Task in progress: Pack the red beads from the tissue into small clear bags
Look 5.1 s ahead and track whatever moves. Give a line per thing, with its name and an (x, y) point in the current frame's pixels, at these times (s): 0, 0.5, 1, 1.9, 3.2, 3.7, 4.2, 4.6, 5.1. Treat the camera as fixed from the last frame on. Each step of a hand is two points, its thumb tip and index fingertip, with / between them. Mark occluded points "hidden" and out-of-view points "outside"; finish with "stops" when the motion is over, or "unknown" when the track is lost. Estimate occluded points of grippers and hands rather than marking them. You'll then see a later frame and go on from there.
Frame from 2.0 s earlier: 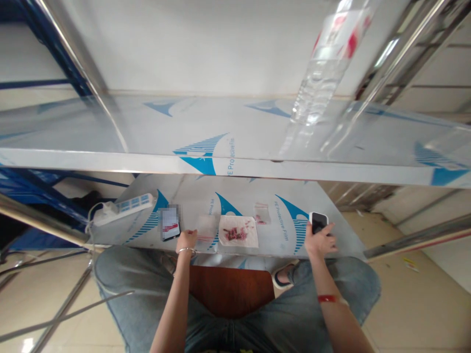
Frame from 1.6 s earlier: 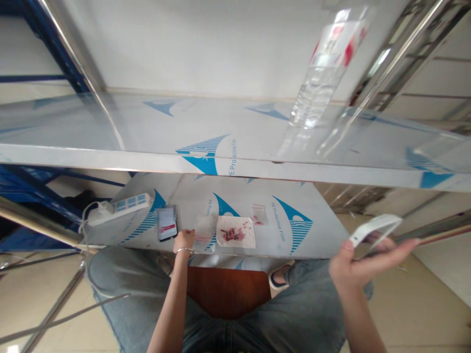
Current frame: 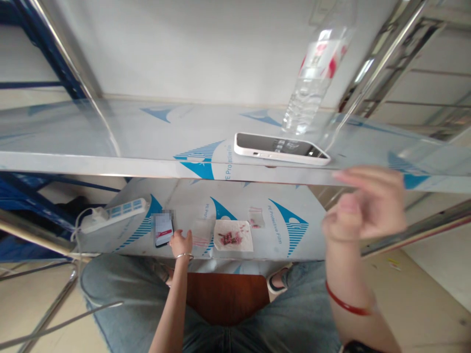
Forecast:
small clear zip bag: (257, 220) (257, 220) (262, 227) (226, 232) (223, 233) (225, 234) stops
left hand: (189, 231)/(183, 231) (200, 233)/(200, 231) (204, 228)/(206, 226) (220, 226)/(218, 229) (224, 227)/(222, 226) (225, 227)/(227, 227) (226, 229)/(229, 227) (227, 233)/(231, 230) (226, 231)/(229, 234)
right hand: (350, 198)/(338, 177) (260, 226)/(266, 228) (264, 227)/(265, 230) (234, 228)/(238, 226) (224, 230)/(221, 228) (229, 225)/(225, 228) (229, 225)/(224, 229) (227, 229)/(226, 232) (230, 231)/(228, 234)

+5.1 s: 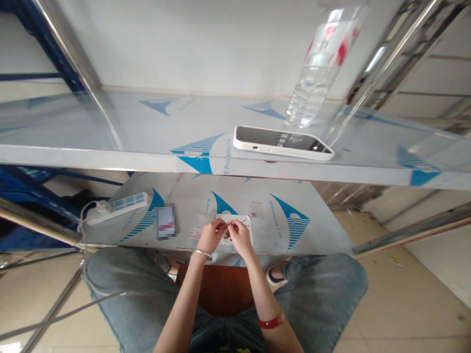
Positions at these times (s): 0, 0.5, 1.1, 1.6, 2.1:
left hand: (226, 225)/(229, 229) (225, 223)/(228, 226) (222, 217)/(224, 218) (222, 224)/(230, 221) (223, 228)/(231, 217)
right hand: (230, 225)/(228, 229) (229, 222)/(226, 226) (228, 222)/(226, 226) (227, 223)/(226, 227) (228, 216)/(226, 219)

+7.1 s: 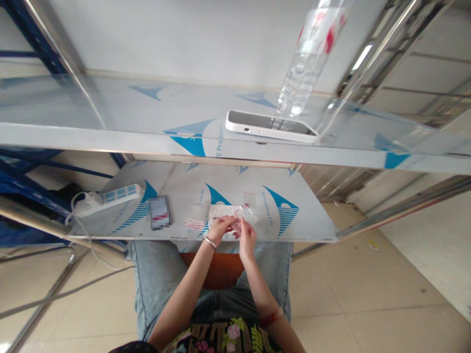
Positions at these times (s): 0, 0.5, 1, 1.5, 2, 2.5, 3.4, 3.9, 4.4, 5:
small clear zip bag: (241, 220) (231, 220) (230, 221) (227, 216) (227, 220) (229, 222) (230, 223) (223, 225) (212, 224) (196, 216)
left hand: (237, 217)/(237, 222) (231, 213)/(228, 219) (229, 213)/(227, 218) (226, 212)/(222, 217) (227, 212)/(224, 218) (230, 216)/(227, 221) (231, 221)/(230, 224) (224, 223)/(225, 224) (207, 225)/(213, 217) (190, 221)/(191, 211)
right hand: (243, 220)/(237, 226) (238, 220)/(236, 222) (237, 222)/(234, 222) (235, 222)/(233, 221) (235, 222)/(233, 222) (235, 223)/(234, 223) (233, 224)/(232, 223) (227, 228)/(225, 229) (217, 233)/(216, 232) (215, 259)/(214, 261)

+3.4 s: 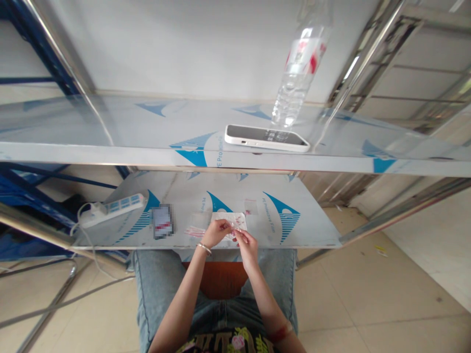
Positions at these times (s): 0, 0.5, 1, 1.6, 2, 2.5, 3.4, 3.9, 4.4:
small clear zip bag: (233, 230) (226, 232) (214, 232) (198, 224) stops
left hand: (233, 228)/(232, 231) (226, 230)/(227, 231) (209, 233)/(215, 225) (193, 229)/(193, 219) (199, 218)/(196, 212) (232, 259)/(231, 259) (222, 259)/(215, 264) (220, 260)/(216, 265) (224, 250)/(224, 253)
right hand: (235, 231)/(234, 230) (229, 235)/(227, 236) (219, 241)/(218, 240) (218, 268)/(217, 270) (219, 269)/(217, 270) (226, 256)/(224, 261) (248, 233)/(249, 231) (251, 211)/(259, 210) (254, 211)/(255, 212)

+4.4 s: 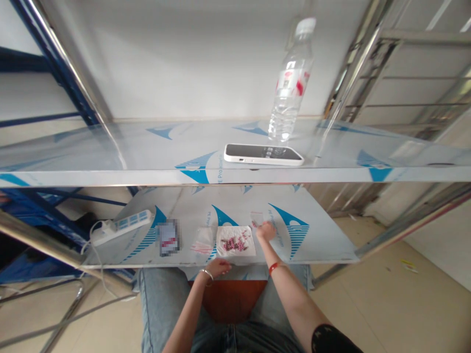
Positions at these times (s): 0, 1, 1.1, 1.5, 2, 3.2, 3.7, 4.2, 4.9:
small clear zip bag: (257, 220) (230, 220) (225, 222) (222, 230) (224, 233) (227, 231) (226, 232) (229, 232) (220, 228)
left hand: (231, 267)/(231, 271) (225, 219)/(226, 217) (224, 217)/(226, 216) (228, 222)/(233, 219) (230, 229)/(233, 232) (230, 226)/(234, 228) (228, 225)/(231, 229) (227, 230)/(233, 227) (224, 231)/(228, 219)
right hand: (260, 224)/(261, 225) (235, 223)/(238, 222) (230, 223)/(235, 223) (223, 229)/(220, 232) (228, 232)/(228, 238) unknown

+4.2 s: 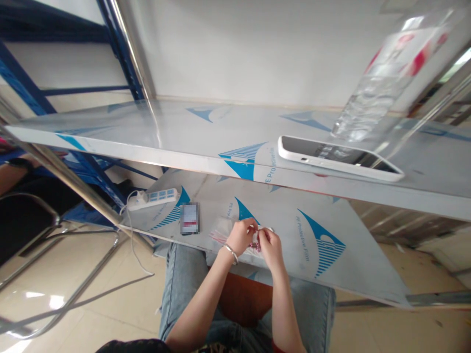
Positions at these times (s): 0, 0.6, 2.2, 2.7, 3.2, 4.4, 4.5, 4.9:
small clear zip bag: (257, 235) (248, 228) (251, 231) (282, 246) (278, 251) (277, 250) (277, 250) (271, 239)
handful of red beads: hidden hidden (244, 241) (261, 260) (260, 258) (259, 253) (259, 253) (261, 244)
left hand: (251, 229)/(258, 227) (247, 229)/(253, 217) (247, 234)/(252, 228) (262, 255)/(265, 250) (260, 254)/(265, 249) (258, 250)/(264, 245) (258, 250)/(264, 245) (260, 235)/(264, 235)
right hand: (259, 230)/(258, 239) (250, 227)/(248, 235) (244, 231)/(259, 222) (281, 237)/(288, 238) (280, 244)/(281, 244) (284, 245)/(283, 244) (284, 245)/(283, 243) (279, 234)/(274, 232)

